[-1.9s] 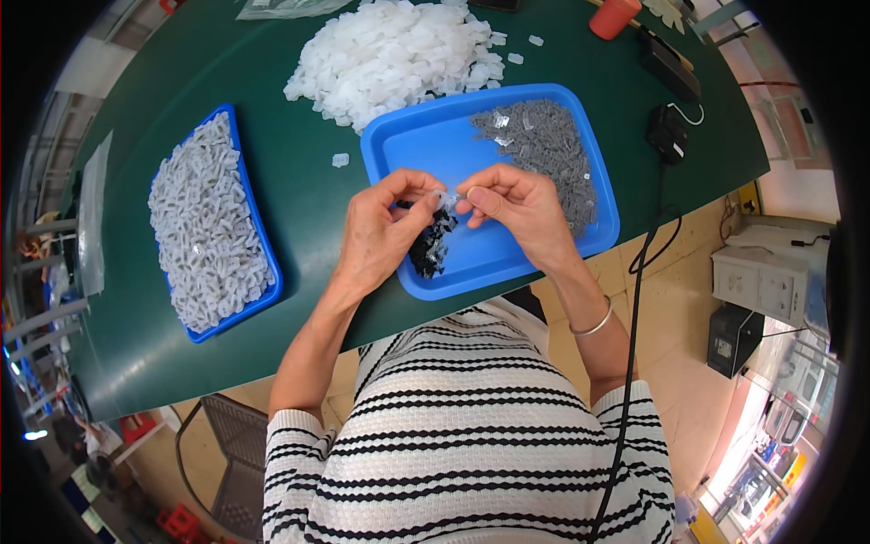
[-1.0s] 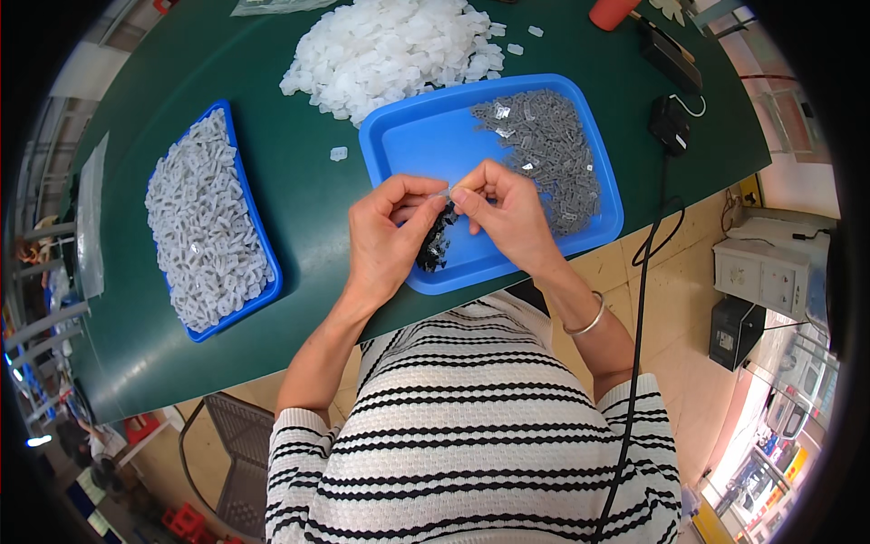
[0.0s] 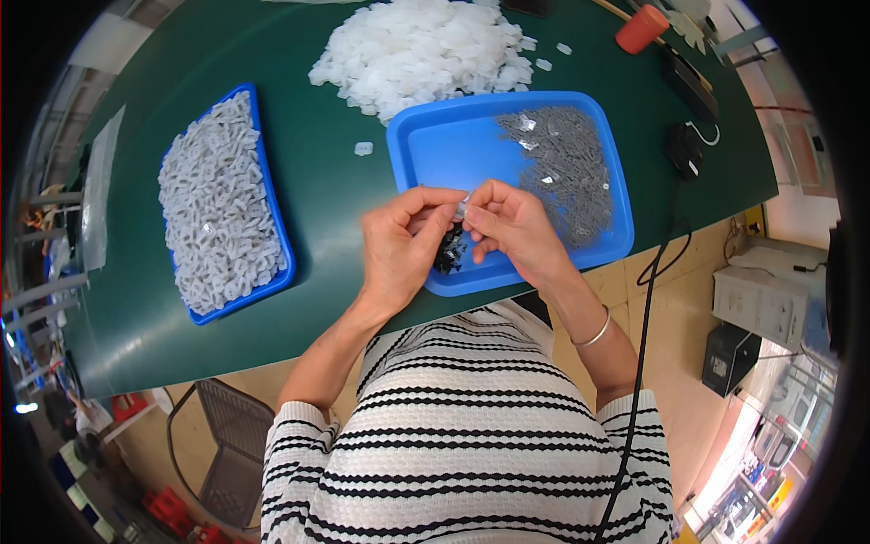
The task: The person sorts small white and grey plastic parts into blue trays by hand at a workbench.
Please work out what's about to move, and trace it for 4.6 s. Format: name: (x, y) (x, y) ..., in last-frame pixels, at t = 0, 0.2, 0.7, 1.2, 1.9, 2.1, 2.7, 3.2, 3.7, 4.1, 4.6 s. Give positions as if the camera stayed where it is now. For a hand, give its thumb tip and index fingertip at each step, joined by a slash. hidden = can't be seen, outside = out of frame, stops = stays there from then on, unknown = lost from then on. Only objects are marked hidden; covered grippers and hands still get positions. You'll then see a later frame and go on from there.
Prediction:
translucent white plastic shell: (363, 148) (363, 148) (363, 148) (362, 155) (451, 179) (471, 175) (481, 180) (478, 185) (474, 181) (473, 187) (468, 196)
tiny black plastic insert: hidden hidden hidden hidden (487, 189) (494, 188) (484, 186) (479, 191) (473, 185) (472, 191) (464, 188)
left hand: (448, 208)/(456, 197) (426, 196)/(434, 184) (200, 169)/(200, 157) (357, 157)/(359, 146) (442, 177)/(440, 169) (463, 174)/(463, 164) (469, 184)/(466, 178) (468, 194)/(467, 180) (466, 190)/(463, 180) (464, 194)/(462, 184) (459, 203)/(464, 186)
right hand: (469, 213)/(467, 216) (453, 206)/(455, 207) (465, 187)/(462, 181) (491, 193)/(488, 187) (489, 199)/(491, 192) (496, 197)/(497, 185) (494, 192)/(502, 181) (499, 197)/(498, 182) (488, 196)/(489, 171) (481, 197)/(479, 188) (494, 196)/(495, 189)

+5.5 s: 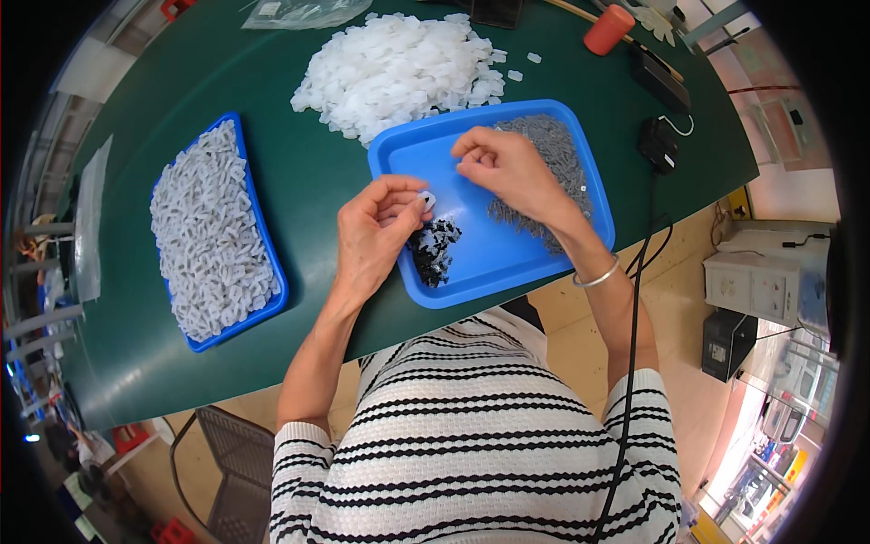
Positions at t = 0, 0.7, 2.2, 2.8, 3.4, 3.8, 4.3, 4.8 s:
translucent white plastic shell: (427, 200) (451, 203) (450, 201) (456, 210) (164, 222) hidden hidden hidden
translucent white plastic shell: hidden hidden hidden hidden hidden hidden (344, 153) (350, 200)
left hand: (424, 201)/(425, 189) (442, 202)/(443, 190) (442, 202)/(442, 188) (447, 216)/(450, 204) (173, 212)/(169, 205) (272, 162)/(271, 153) (343, 162)/(337, 156) (342, 211)/(341, 190)
right hand: (466, 172)/(469, 164) (467, 199)/(467, 197) (469, 207)/(465, 184) (460, 220)/(457, 192) (477, 208)/(468, 201) (473, 222)/(463, 216) (479, 215)/(474, 208) (478, 218)/(469, 212)

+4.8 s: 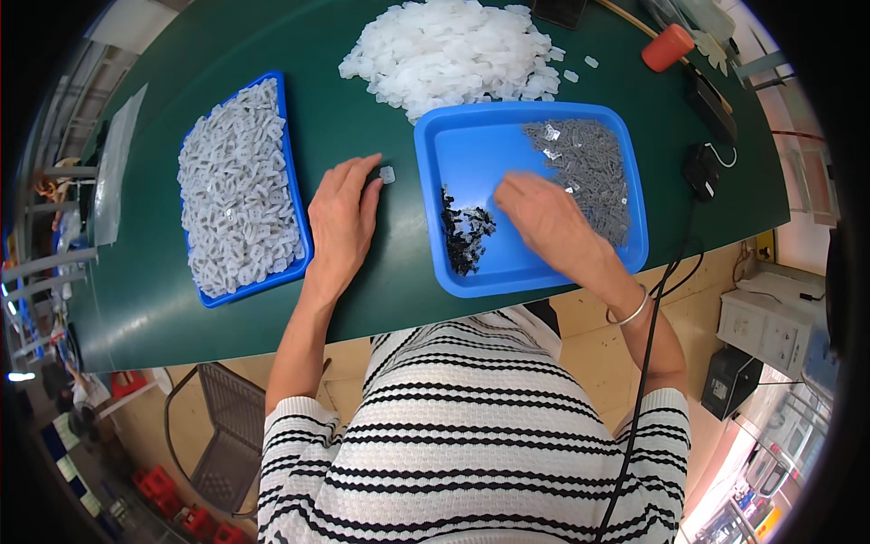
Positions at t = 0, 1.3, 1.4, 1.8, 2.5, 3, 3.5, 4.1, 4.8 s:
translucent white plastic shell: (387, 174) (468, 194) (477, 192) (479, 192) (470, 189) (497, 197) (483, 182) (490, 189) (488, 202)
left hand: (378, 185)/(380, 163) (463, 194)/(467, 184) (472, 191)/(476, 181) (471, 189)/(477, 177) (474, 192)/(475, 175) (494, 201)/(497, 184) (481, 189)/(483, 170) (487, 200)/(485, 183) (482, 210)/(484, 199)
right hand: (515, 212)/(507, 204) (510, 189)/(511, 185) (510, 191)/(510, 187) (507, 185)/(505, 184) (508, 189)/(501, 177) (512, 190)/(511, 183) (529, 187)/(526, 180) (499, 199)/(504, 194) (492, 212)/(498, 192)

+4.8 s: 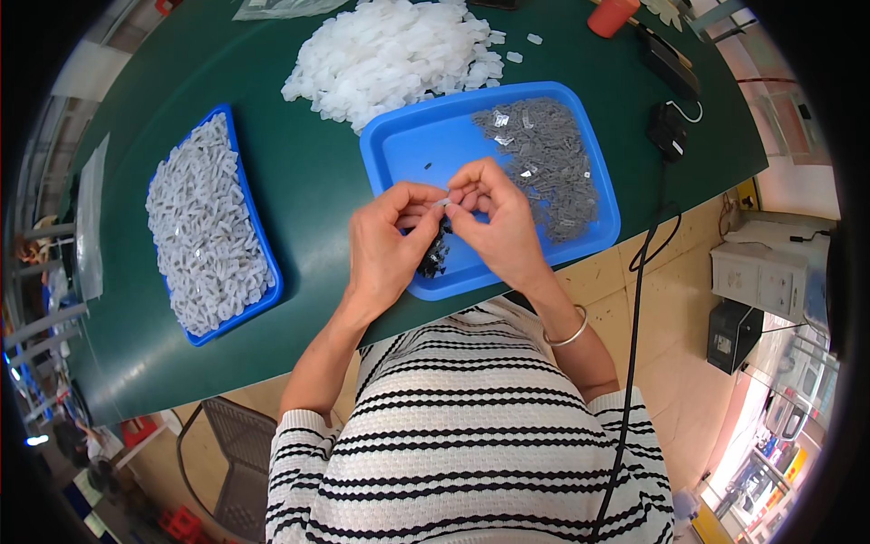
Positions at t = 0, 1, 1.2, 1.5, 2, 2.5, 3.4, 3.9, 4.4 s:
translucent white plastic shell: (444, 201) (428, 198) (431, 197) (447, 192) (449, 197) (451, 203) (158, 195) hidden hidden
tiny black plastic insert: hidden hidden (433, 198) (447, 196) (451, 197) hidden hidden hidden hidden
tiny black plastic insert: (427, 165) (427, 165) (427, 165) (427, 165) (427, 165) (427, 165) (427, 165) (445, 175) (464, 187)
small grey plastic insert: hidden hidden (493, 170) (476, 187) (465, 197) (455, 200) hidden hidden hidden
left hand: (440, 211)/(441, 199) (421, 202)/(426, 187) (427, 201)/(431, 185) (439, 199)/(444, 185) (441, 197)/(445, 186) (441, 205)/(444, 196) (175, 178)/(172, 173) (269, 115)/(270, 106) (293, 109)/(285, 105)
right hand: (451, 211)/(453, 190) (493, 184)/(493, 176) (501, 179)/(499, 171) (486, 193)/(480, 186) (475, 199)/(473, 190) (470, 202)/(465, 181) (478, 170)/(476, 162) (442, 171)/(436, 166) (473, 191)/(469, 185)

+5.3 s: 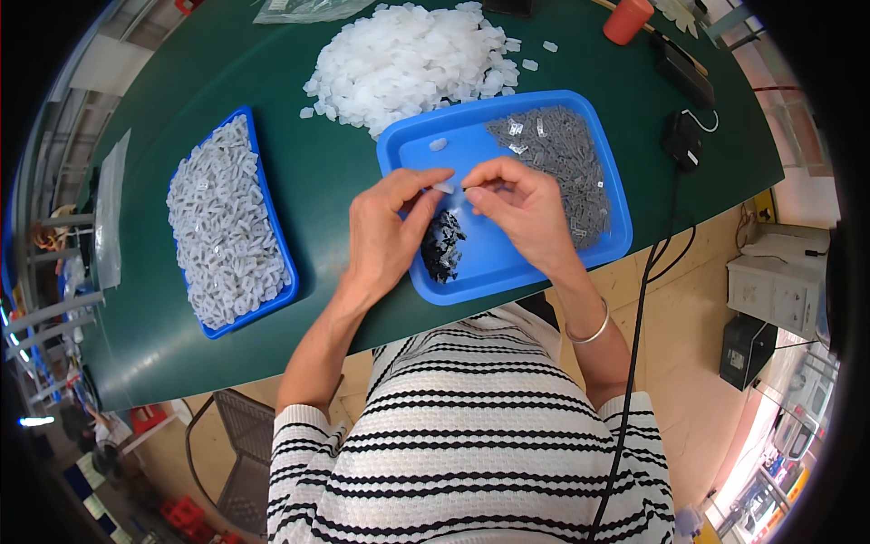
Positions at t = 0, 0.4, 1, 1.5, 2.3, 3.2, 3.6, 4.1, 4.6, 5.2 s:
translucent white plastic shell: (443, 188) (444, 193) (455, 197) (451, 198) (450, 198) (456, 206) (446, 225) (440, 217) (443, 204) (455, 199)
tiny black plastic insert: (464, 189) (464, 201) (456, 203) (453, 202) (450, 203) hidden hidden hidden (444, 203) hidden
left hand: (435, 198)/(445, 173) (439, 197)/(439, 169) (444, 202)/(455, 190) (439, 201)/(439, 194) (442, 207)/(435, 195) (444, 212)/(444, 198) (434, 230)/(436, 218) (431, 223)/(436, 211) (437, 204)/(443, 197) (452, 209)/(452, 192)
right hand: (472, 196)/(469, 186) (469, 204)/(471, 189) (461, 208)/(466, 191) (467, 206)/(472, 186) (454, 214)/(463, 177) (457, 217)/(464, 178) (450, 230)/(444, 196) (520, 182)/(519, 178) (512, 182)/(511, 173) (465, 202)/(469, 198)

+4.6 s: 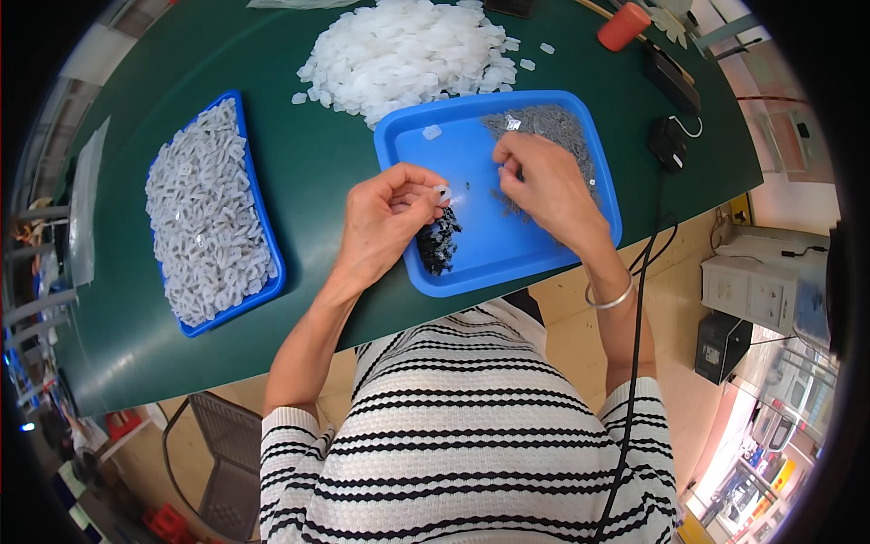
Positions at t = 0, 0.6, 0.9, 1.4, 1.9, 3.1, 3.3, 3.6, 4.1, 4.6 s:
translucent white plastic shell: (431, 132) (431, 132) (431, 132) (431, 132) (431, 132) (442, 139) (471, 181) (450, 181) (435, 178) (443, 190)
tiny black plastic insert: hidden hidden hidden hidden hidden (489, 179) (480, 190) (467, 201) hidden hidden
left hand: (436, 195)/(441, 187) (451, 199)/(451, 183) (439, 201)/(442, 189) (426, 212)/(432, 199) (170, 145)/(167, 144) (433, 141)/(432, 142) (455, 182)/(465, 166) (450, 188)/(449, 179) (434, 182)/(432, 170) (438, 195)/(437, 182)
right hand: (509, 176)/(508, 167) (464, 193)/(467, 190) (451, 206)/(458, 207) (437, 218)/(449, 212) (504, 189)/(503, 183) (492, 188)/(489, 179) (484, 197)/(483, 186) (475, 205)/(475, 198) (521, 187)/(517, 178) (513, 208)/(512, 201)

